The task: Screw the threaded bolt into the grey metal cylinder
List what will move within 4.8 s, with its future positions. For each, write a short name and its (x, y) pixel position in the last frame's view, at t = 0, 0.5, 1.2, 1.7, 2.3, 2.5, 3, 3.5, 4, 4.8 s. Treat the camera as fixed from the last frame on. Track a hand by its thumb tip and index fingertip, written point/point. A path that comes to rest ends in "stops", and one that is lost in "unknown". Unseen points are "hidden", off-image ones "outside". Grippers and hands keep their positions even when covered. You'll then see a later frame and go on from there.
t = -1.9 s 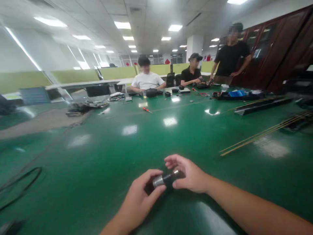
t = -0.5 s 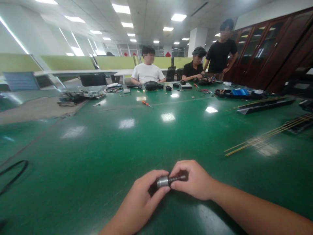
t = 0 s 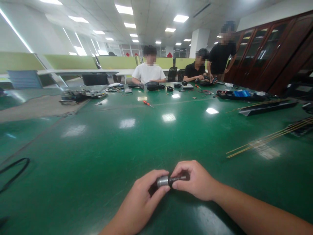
grey metal cylinder with threaded bolt: (169, 180) (169, 179) (169, 178) (168, 176) (167, 174) (167, 174) (166, 173) stops
left hand: (167, 185)/(170, 177) (167, 185)/(170, 176) (167, 184)/(170, 175) (165, 182)/(168, 173) (164, 181)/(167, 171) (164, 181)/(167, 172) (163, 180)/(165, 170) (162, 179)/(164, 169) (161, 179)/(164, 169) (158, 178)/(159, 169)
right hand: (173, 185)/(172, 182) (174, 185)/(174, 181) (173, 185)/(174, 180) (174, 181)/(174, 176) (175, 179)/(175, 174) (175, 178)/(175, 173) (176, 176)/(177, 172) (178, 175)/(180, 172) stops

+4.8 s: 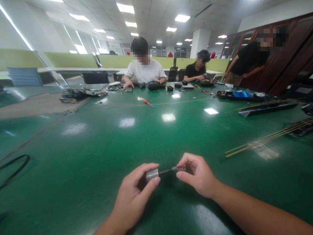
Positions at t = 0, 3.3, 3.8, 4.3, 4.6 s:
right hand: (177, 175)/(179, 171) outside/(161, 233) outside/(162, 232) (176, 211)/(165, 189) (178, 184)/(166, 165)

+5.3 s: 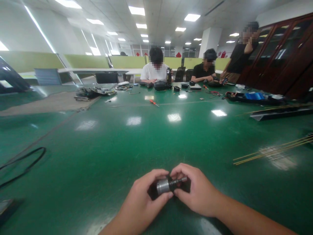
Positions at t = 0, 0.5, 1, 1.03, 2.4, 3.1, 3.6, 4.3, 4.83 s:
left hand: (168, 193)/(170, 178) (168, 191)/(167, 185) (168, 192)/(167, 185) (168, 191)/(167, 185) (168, 191)/(167, 185) (168, 190)/(166, 182) (167, 190)/(165, 182) (166, 189)/(164, 181) (165, 188)/(162, 179)
right hand: (179, 192)/(171, 181) (178, 192)/(172, 183) (175, 191)/(172, 188) (175, 190)/(173, 188) (174, 188)/(174, 188) (174, 188)/(175, 187) (174, 187)/(175, 187) (175, 185)/(176, 185) (176, 183)/(177, 182)

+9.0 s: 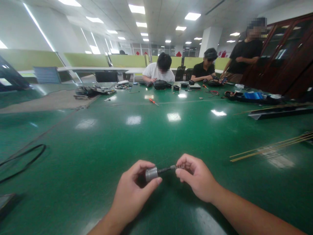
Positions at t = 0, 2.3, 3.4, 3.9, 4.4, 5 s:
grey metal cylinder with threaded bolt: hidden hidden hidden hidden (123, 199) (167, 178)
right hand: (175, 172)/(177, 171) outside outside/(158, 227) outside/(158, 229) (173, 214)/(161, 186) (178, 183)/(170, 168)

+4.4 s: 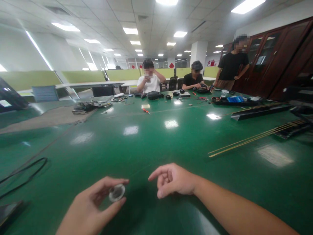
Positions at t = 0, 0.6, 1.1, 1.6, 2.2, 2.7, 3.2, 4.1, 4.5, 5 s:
grey metal cylinder with threaded bolt: (117, 193) (156, 177) (156, 178) (156, 177) (156, 176) (156, 176) (155, 176) (155, 175) stops
left hand: (134, 192)/(132, 183) (152, 182)/(154, 172) (153, 181)/(154, 176) (153, 181)/(154, 174) (154, 181)/(154, 173) (152, 181)/(154, 173) (153, 181)/(154, 173) (153, 180)/(153, 172) stops
right hand: (157, 202)/(149, 182) (165, 180)/(158, 168) (161, 184)/(155, 174) (157, 180)/(155, 177) (158, 179)/(156, 177) (158, 180)/(156, 178) (158, 179)/(157, 178) (158, 177)/(157, 176) stops

